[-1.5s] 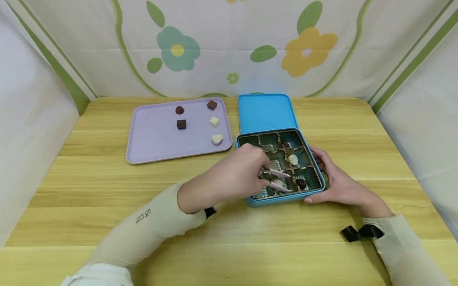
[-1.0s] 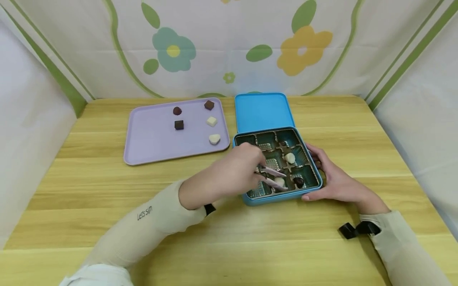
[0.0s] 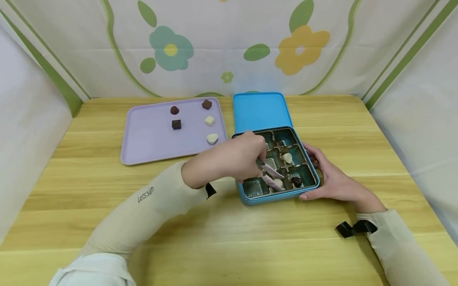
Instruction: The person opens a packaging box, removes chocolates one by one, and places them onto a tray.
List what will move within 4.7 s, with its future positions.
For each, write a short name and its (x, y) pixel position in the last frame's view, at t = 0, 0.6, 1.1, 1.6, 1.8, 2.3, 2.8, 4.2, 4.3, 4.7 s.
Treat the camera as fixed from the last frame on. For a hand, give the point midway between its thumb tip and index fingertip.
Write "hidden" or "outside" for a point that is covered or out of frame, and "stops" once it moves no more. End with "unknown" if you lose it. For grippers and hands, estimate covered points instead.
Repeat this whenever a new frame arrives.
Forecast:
pink-tipped tongs: (267, 174) (262, 175) (267, 176) (260, 174) (260, 172) (268, 172) (261, 172) (247, 158) (245, 157) (235, 156)
round white chocolate: (278, 184) (279, 182) (277, 183) (280, 181) (276, 184) (279, 183) (279, 180) (278, 164) (277, 162) (270, 159)
left hand: (263, 172) (257, 174) (264, 177) (256, 174) (255, 173) (264, 171) (257, 171) (240, 162) (238, 160) (227, 157)

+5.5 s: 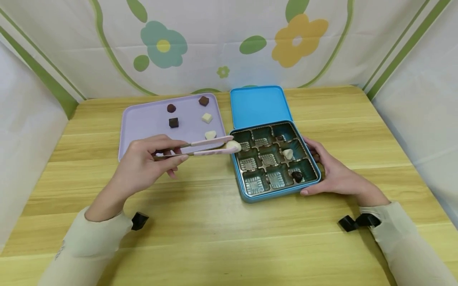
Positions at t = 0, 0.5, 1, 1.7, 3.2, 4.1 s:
pink-tipped tongs: (193, 149) (155, 152) (143, 152) (156, 145) (147, 147) (233, 126)
round white chocolate: (233, 146) (195, 143) (178, 144) (192, 134) (174, 140) hidden
left hand: (186, 155) (149, 155) (135, 156) (148, 148) (140, 150) (229, 129)

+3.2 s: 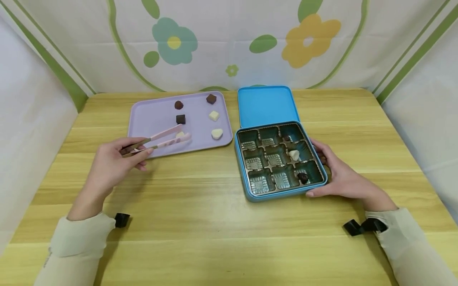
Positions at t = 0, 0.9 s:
pink-tipped tongs: (155, 143) (240, 125)
left hand: (148, 146) (237, 127)

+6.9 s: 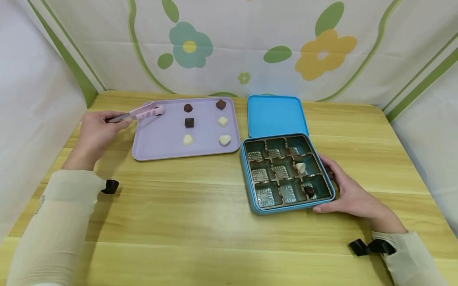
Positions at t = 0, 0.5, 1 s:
pink-tipped tongs: (135, 115) (134, 110) (179, 109)
left hand: (127, 116) (127, 112) (172, 112)

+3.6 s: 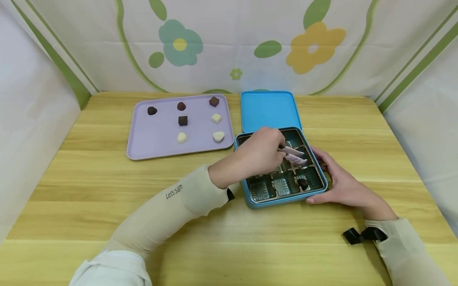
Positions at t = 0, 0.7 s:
pink-tipped tongs: (291, 155) (287, 142)
left hand: (286, 155) (281, 142)

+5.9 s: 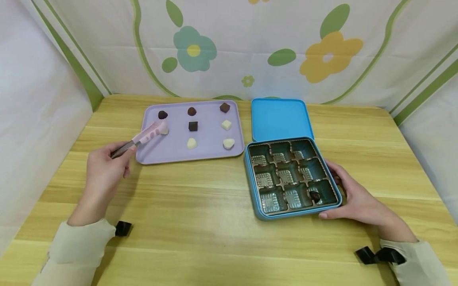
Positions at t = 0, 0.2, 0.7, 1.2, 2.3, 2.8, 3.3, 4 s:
pink-tipped tongs: (139, 140) (141, 142) (139, 140) (136, 140) (137, 136) (138, 140) (137, 137) (152, 127)
left hand: (132, 146) (132, 147) (129, 147) (127, 146) (130, 141) (130, 145) (128, 142) (146, 135)

